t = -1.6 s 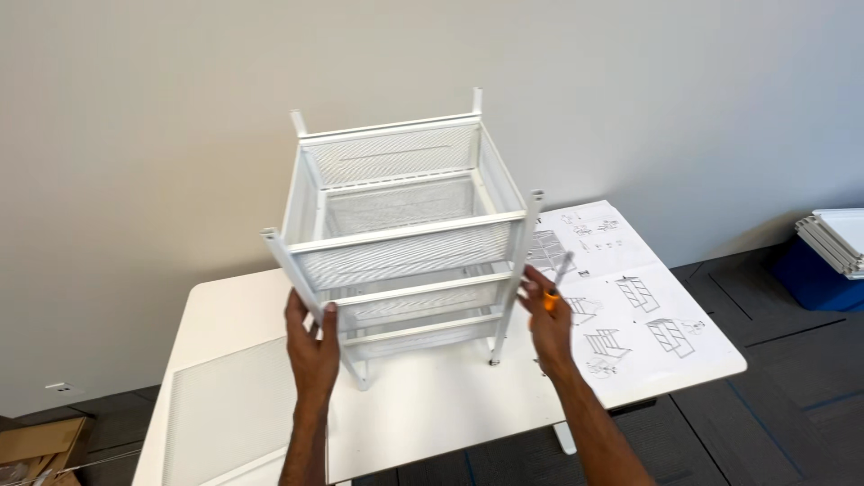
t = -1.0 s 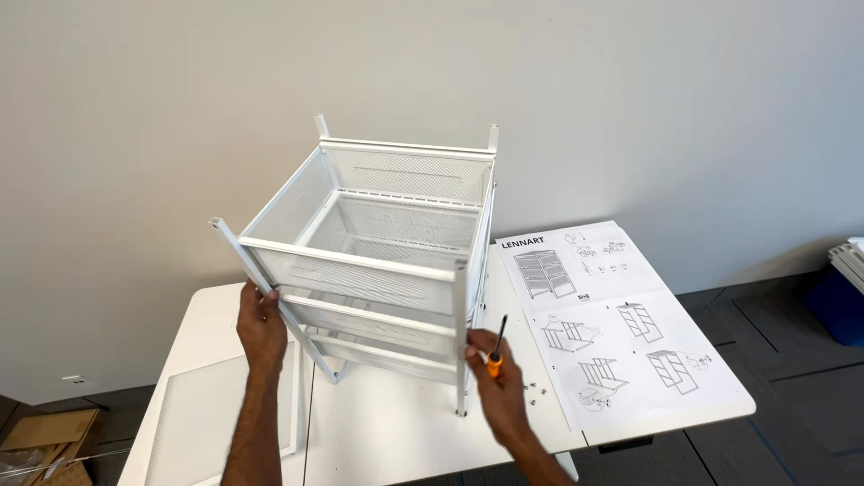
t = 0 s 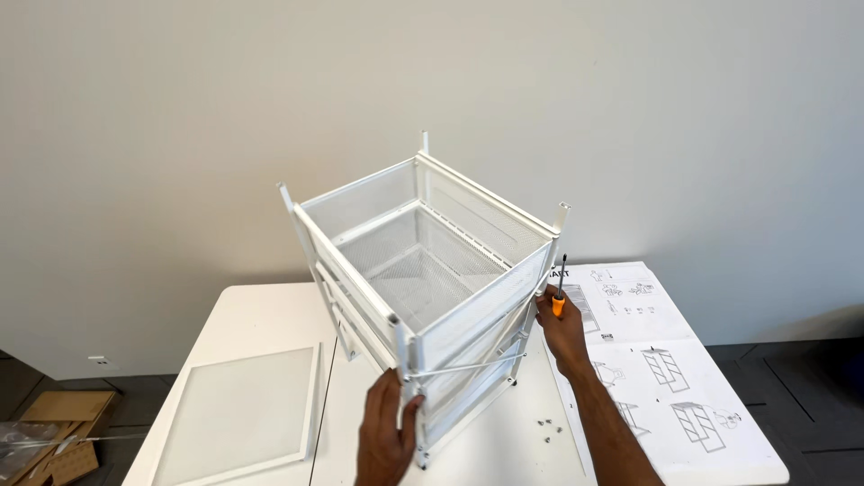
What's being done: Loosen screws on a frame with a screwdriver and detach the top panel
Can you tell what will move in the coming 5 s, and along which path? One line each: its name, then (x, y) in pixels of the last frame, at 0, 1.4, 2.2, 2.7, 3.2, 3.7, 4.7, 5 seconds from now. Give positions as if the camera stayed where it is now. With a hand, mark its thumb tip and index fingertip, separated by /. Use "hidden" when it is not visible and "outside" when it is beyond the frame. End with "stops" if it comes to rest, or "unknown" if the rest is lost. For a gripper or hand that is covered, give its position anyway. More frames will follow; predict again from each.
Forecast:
white mesh drawer unit: (425, 290) (413, 304) stops
orange-handled screwdriver: (558, 300) (561, 424) (551, 410) (546, 404) (547, 396) (543, 409) (545, 406) (547, 401)
left hand: (415, 399)/(402, 370) (438, 391)/(440, 373) (481, 361)/(484, 355) stops
right hand: (539, 298)/(535, 291) (554, 448)/(562, 414) (543, 424)/(554, 399) (541, 417)/(552, 392) (545, 419)/(544, 393) (543, 427)/(547, 396) (547, 430)/(556, 398) (550, 423)/(559, 404)

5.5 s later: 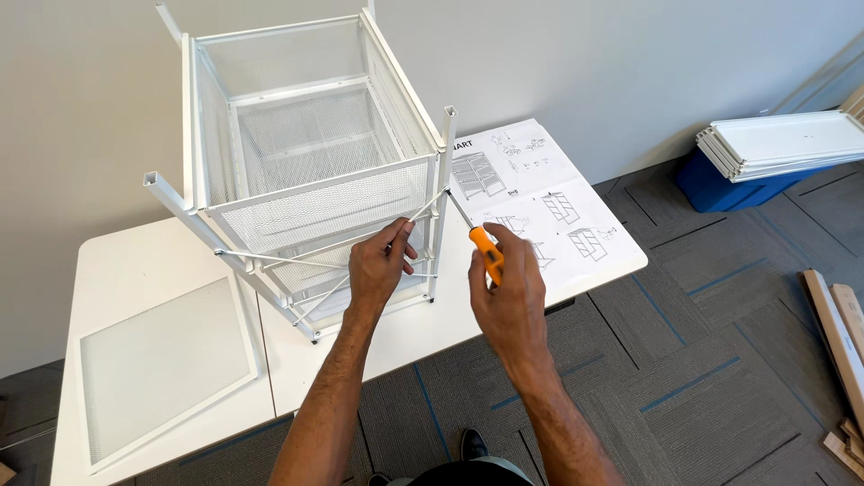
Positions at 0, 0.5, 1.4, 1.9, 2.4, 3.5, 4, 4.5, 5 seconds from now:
orange-handled screwdriver: (479, 239) (474, 239) (478, 240) (484, 239) (510, 316) (459, 309) (455, 312) (460, 312) (453, 313)
left hand: (408, 225)/(413, 218) (407, 225)/(413, 218) (409, 226)/(413, 220) (408, 225)/(412, 218) (399, 281)/(403, 287) (414, 273)/(424, 285) stops
right hand: (483, 254)/(486, 226) (477, 256)/(479, 228) (475, 257)/(487, 227) (485, 258)/(493, 232) (513, 328)/(510, 312) (457, 318)/(460, 306) (460, 306)/(449, 319) (457, 316)/(460, 310) (452, 308)/(446, 321)

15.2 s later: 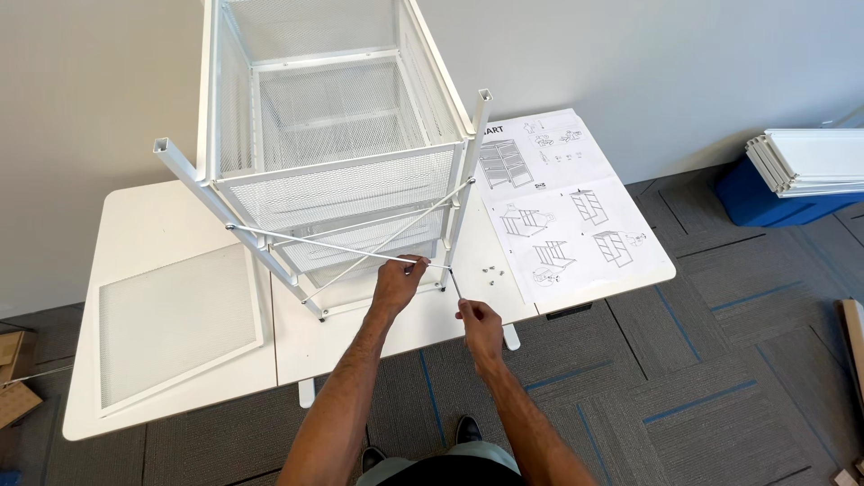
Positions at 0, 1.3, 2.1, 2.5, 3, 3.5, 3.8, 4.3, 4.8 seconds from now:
orange-handled screwdriver: (463, 305) (509, 255) (505, 248) (499, 248) (513, 261) (477, 323) (473, 311) stops
left hand: (424, 260)/(426, 262) (439, 232)/(433, 222) (430, 219)/(427, 213) (431, 219)/(427, 214) (429, 226)/(426, 220) (428, 262)/(420, 268) (424, 267)/(427, 270) stops
right hand: (463, 301)/(460, 307) (502, 258)/(509, 241) (496, 249)/(505, 236) (493, 251)/(496, 231) (505, 270)/(517, 250) (472, 327)/(476, 321) (468, 317)/(472, 311) (468, 313)/(472, 306) (467, 315)/(470, 299)

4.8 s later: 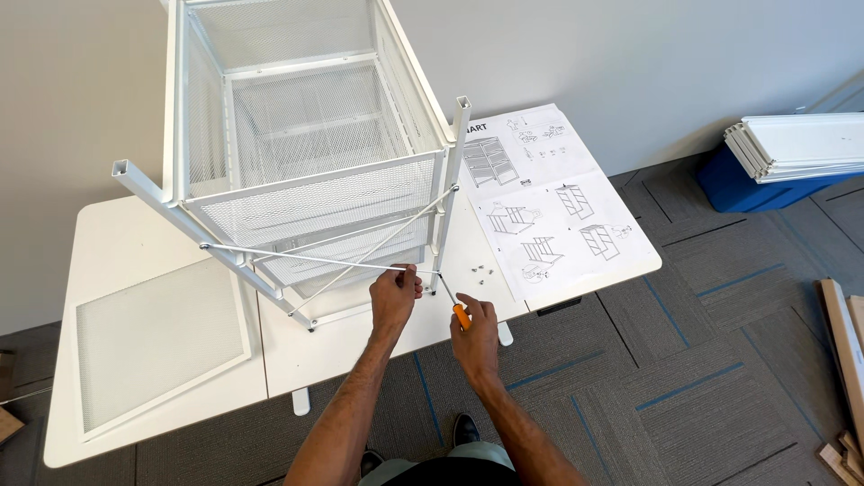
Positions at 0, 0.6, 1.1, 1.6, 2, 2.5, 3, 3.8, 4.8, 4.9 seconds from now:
orange-handled screwdriver: (459, 312) (483, 315) (507, 265) (497, 250) (496, 250) (490, 247) (497, 268) (294, 340) (246, 321) (245, 322)
left hand: (412, 268)/(416, 272) (414, 268)/(417, 272) (420, 235)/(416, 224) (418, 222)/(415, 214) (418, 222)/(415, 215) (418, 223)/(416, 216) (409, 234)/(405, 227) (223, 269)/(222, 242) (238, 257)/(238, 239) (238, 257)/(238, 238)
right hand: (456, 315)/(459, 299) (477, 320)/(481, 310) (500, 268)/(508, 256) (492, 251)/(500, 240) (489, 252)/(498, 242) (490, 255)/(497, 236) (492, 280)/(504, 258) (288, 362)/(297, 327) (236, 342)/(248, 301) (234, 341)/(248, 300)

